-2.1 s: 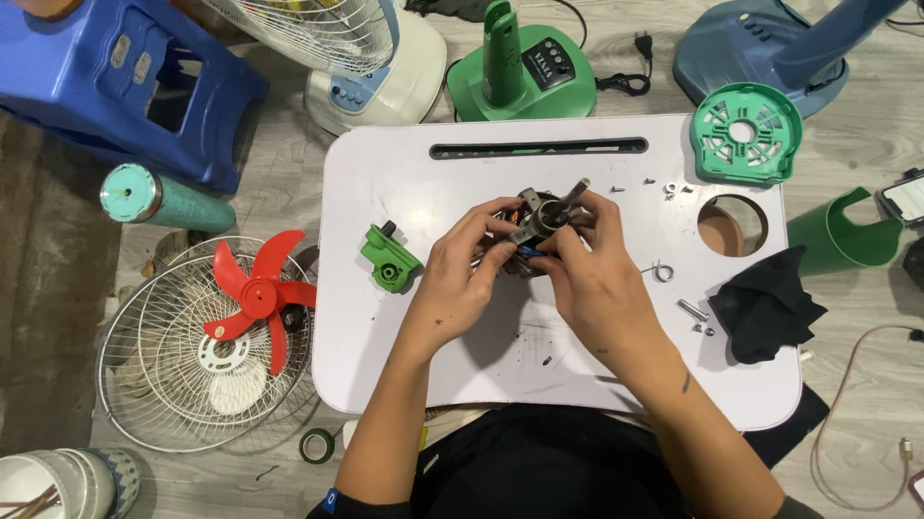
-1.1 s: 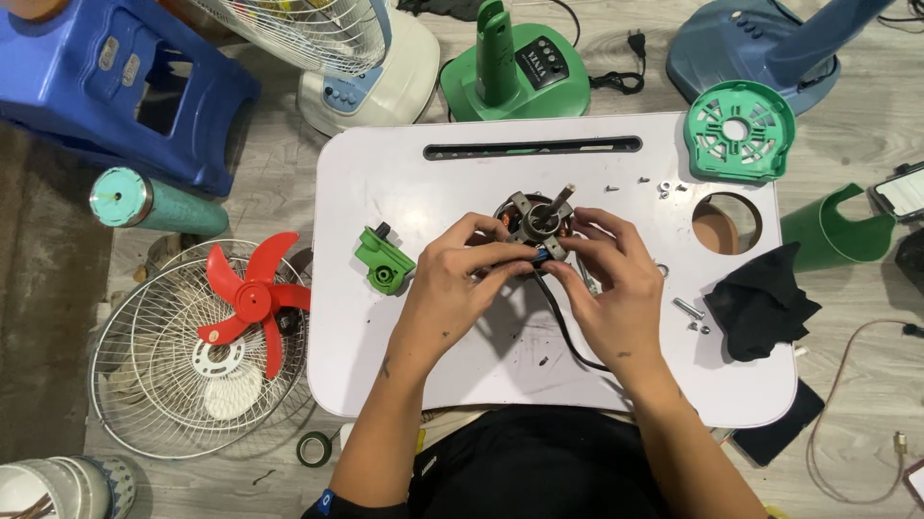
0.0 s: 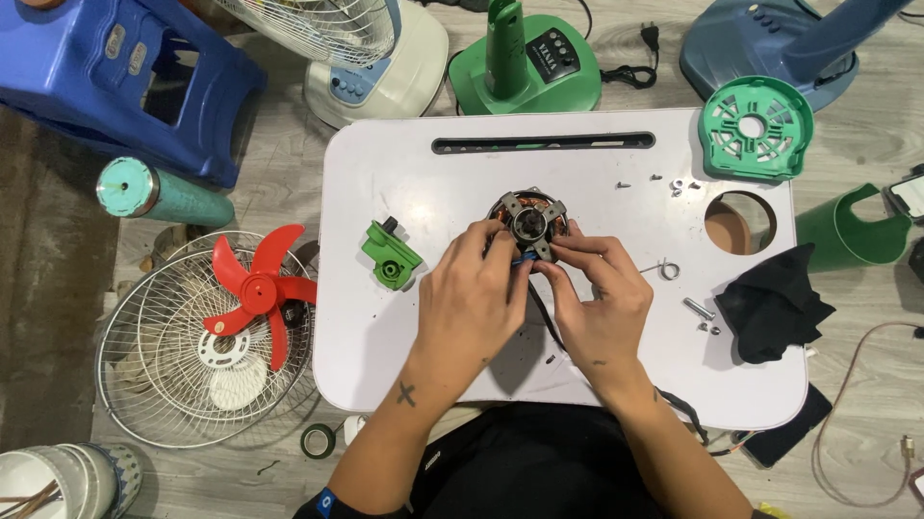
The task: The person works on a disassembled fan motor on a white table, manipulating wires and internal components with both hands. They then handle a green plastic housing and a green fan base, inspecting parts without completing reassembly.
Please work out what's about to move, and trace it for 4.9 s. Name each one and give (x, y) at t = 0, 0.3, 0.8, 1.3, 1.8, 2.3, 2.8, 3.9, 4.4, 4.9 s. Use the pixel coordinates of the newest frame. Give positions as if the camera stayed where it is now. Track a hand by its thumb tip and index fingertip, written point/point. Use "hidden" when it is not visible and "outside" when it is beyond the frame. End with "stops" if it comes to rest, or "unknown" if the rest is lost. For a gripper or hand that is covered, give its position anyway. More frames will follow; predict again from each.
metal fan motor: (527, 228) (524, 226) (525, 224) (528, 223) (531, 225) (530, 220) (527, 195) (556, 224) (552, 218) (559, 223)
black sleeved motor cable: (556, 334) (557, 337) (552, 333) (557, 338) (550, 324) (528, 286) (536, 336) (597, 373) (562, 311) (680, 383)
left hand: (525, 261)/(514, 254) (519, 277)/(509, 258) (524, 264)/(517, 256) (526, 268)/(525, 251) (536, 256)/(507, 211) (509, 274)/(509, 178) (546, 236)/(494, 159) (555, 271)/(553, 181) (554, 268)/(539, 177) (555, 277)/(552, 184)
right hand: (535, 256)/(548, 249) (533, 258)/(546, 246) (537, 257)/(551, 242) (545, 256)/(556, 243) (552, 259)/(563, 213) (532, 288)/(574, 221) (538, 354)/(531, 375) (572, 245)/(583, 221) (547, 316)/(543, 283) (567, 336)/(567, 319)

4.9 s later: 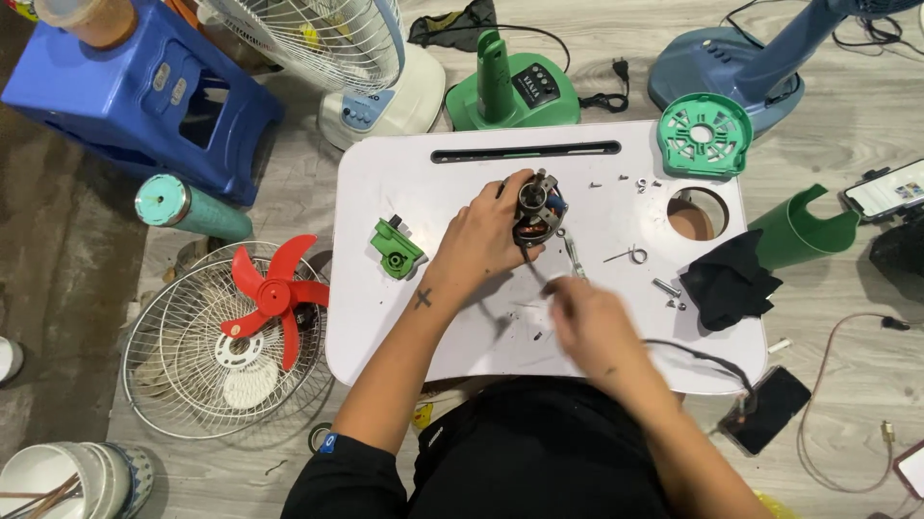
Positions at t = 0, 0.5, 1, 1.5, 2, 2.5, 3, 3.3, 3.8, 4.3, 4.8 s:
metal fan motor: (537, 208) (533, 214) (532, 215) (534, 207) (544, 210) (543, 215) (549, 220) (548, 219) (545, 211) (555, 215) (555, 209)
black sleeved motor cable: (647, 342) (573, 357) (568, 340) (560, 313) (546, 304) (575, 356) (575, 357) (579, 361) (578, 349) (529, 301) (545, 300)
left hand: (536, 255)/(529, 175) (530, 260)/(533, 174) (523, 263)/(541, 174) (541, 253)/(531, 172) (545, 256)/(542, 176) (528, 257)/(552, 182) (525, 261)/(560, 189) (527, 260)/(557, 188) (537, 257)/(548, 176) (552, 263)/(576, 169) (545, 259)/(560, 167)
right hand: (549, 306)/(549, 294) (587, 222)/(589, 202) (556, 204)/(574, 199) (524, 286)/(536, 265) (547, 286)/(536, 299) (576, 203)/(566, 186) (581, 220)/(577, 204) (576, 213)/(581, 209) (546, 271)/(551, 250) (532, 310)/(517, 291) (532, 302)/(535, 268)

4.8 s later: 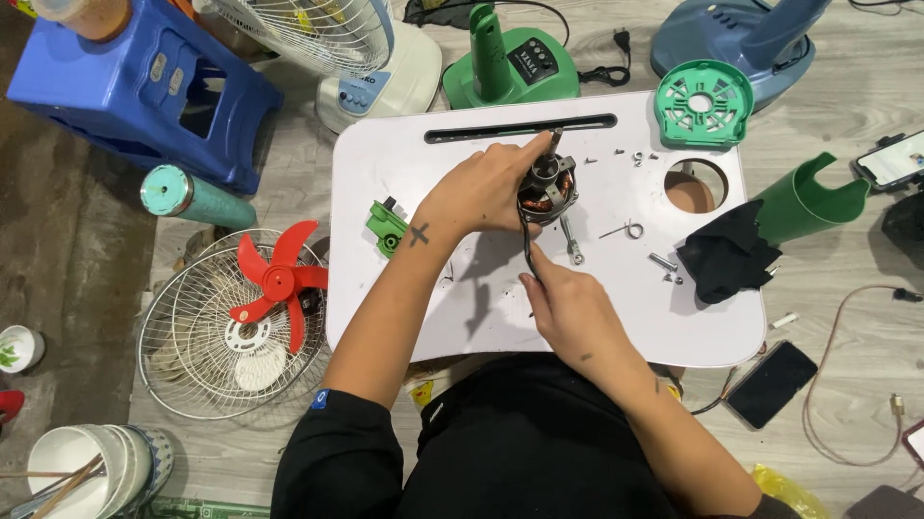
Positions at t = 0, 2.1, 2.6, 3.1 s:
metal fan motor: (546, 186) (495, 177) (482, 178) (487, 167)
black sleeved motor cable: (536, 277) hidden hidden (830, 476)
left hand: (537, 237)/(551, 143) (508, 202)/(461, 159) (505, 196)/(452, 173) (492, 179)/(441, 160)

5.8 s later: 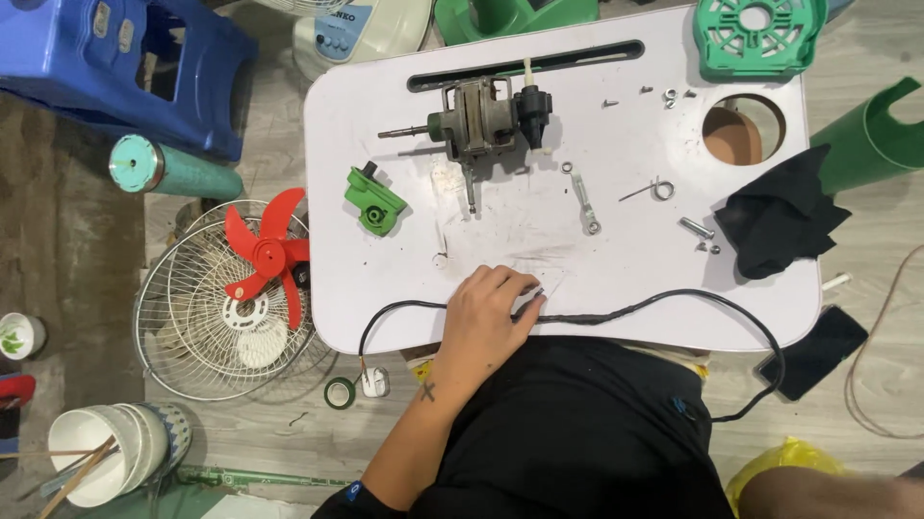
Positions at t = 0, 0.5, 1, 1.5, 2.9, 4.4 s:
small green plastic neck housing: (374, 200) (374, 200) (374, 200) (376, 206) (495, 240) (526, 262)
metal torsion spring: (661, 189) (661, 189) (661, 189) (661, 189) (624, 236) (545, 266)
small black pin: (539, 291) (588, 289) (616, 275) (621, 255) hidden hidden
left hand: (538, 301)/(534, 288) (582, 300)/(581, 296) (508, 250)/(502, 232) (398, 229)/(347, 171) (491, 249)/(461, 237) (544, 275)/(531, 234)

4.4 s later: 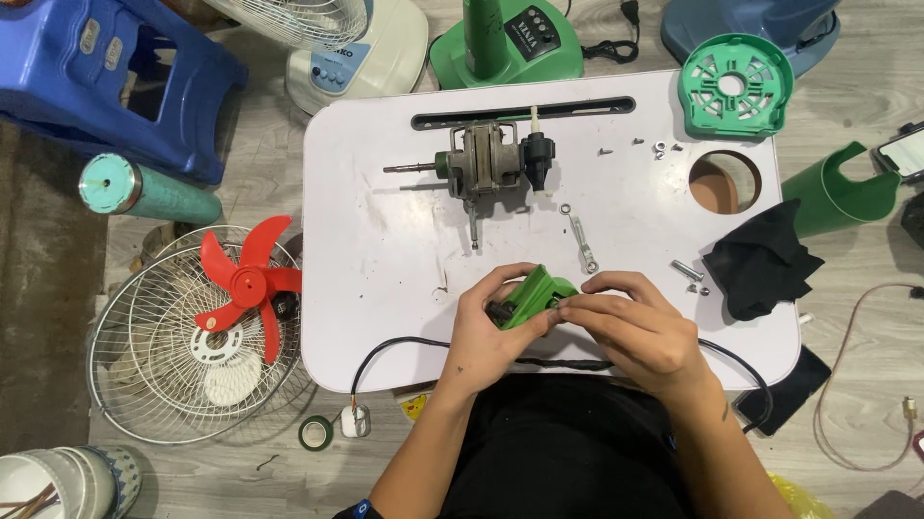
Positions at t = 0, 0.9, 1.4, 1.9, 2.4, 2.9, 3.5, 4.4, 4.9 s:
metal torsion spring: (560, 303) (563, 303) (565, 304) (558, 301) (581, 320) (585, 333) hidden hidden hidden
left hand: (556, 311)/(539, 270) (547, 305)/(530, 278) (547, 314)/(533, 284) (538, 312)/(532, 292) (544, 327)/(520, 266) (558, 326)/(529, 265) (547, 320)/(518, 277) (548, 314)/(514, 276) (546, 323)/(512, 281)
right hand: (582, 309)/(565, 317) (569, 293)/(570, 300) (574, 291)/(573, 297) (571, 284)/(571, 292) (562, 322)/(557, 281) (564, 325)/(577, 296) (560, 326)/(570, 290) (569, 314)/(570, 298) (567, 320)/(566, 306)

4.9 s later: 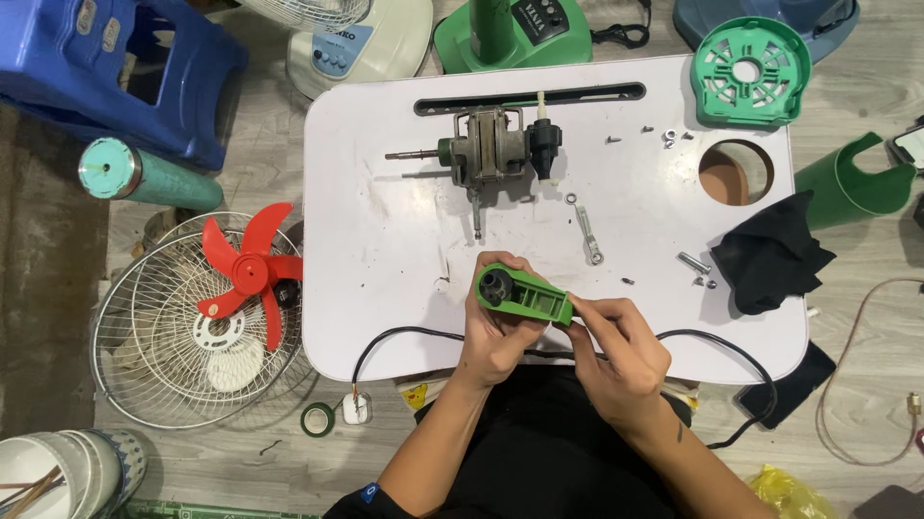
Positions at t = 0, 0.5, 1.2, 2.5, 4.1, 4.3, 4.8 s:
small green plastic neck housing: (523, 294) (525, 276) (534, 291) (671, 266) (767, 281) (752, 285) (699, 262)
green fan base with buttons: (511, 35) (511, 35) (511, 35) (511, 35) (369, 85) (315, 300) (282, 285)
metal torsion spring: hidden (579, 305) hidden (648, 283) (717, 297) (700, 303) (647, 288)
left hand: (549, 315)/(515, 272) (546, 297)/(511, 248) (565, 311)/(526, 277) (522, 193)/(517, 115) unknown
right hand: (571, 313)/(570, 298) (568, 301)/(577, 270) (574, 300)/(577, 275) (673, 305)/(708, 202) (797, 308)/(801, 234) (780, 319)/(786, 237) (714, 299)/(738, 205)

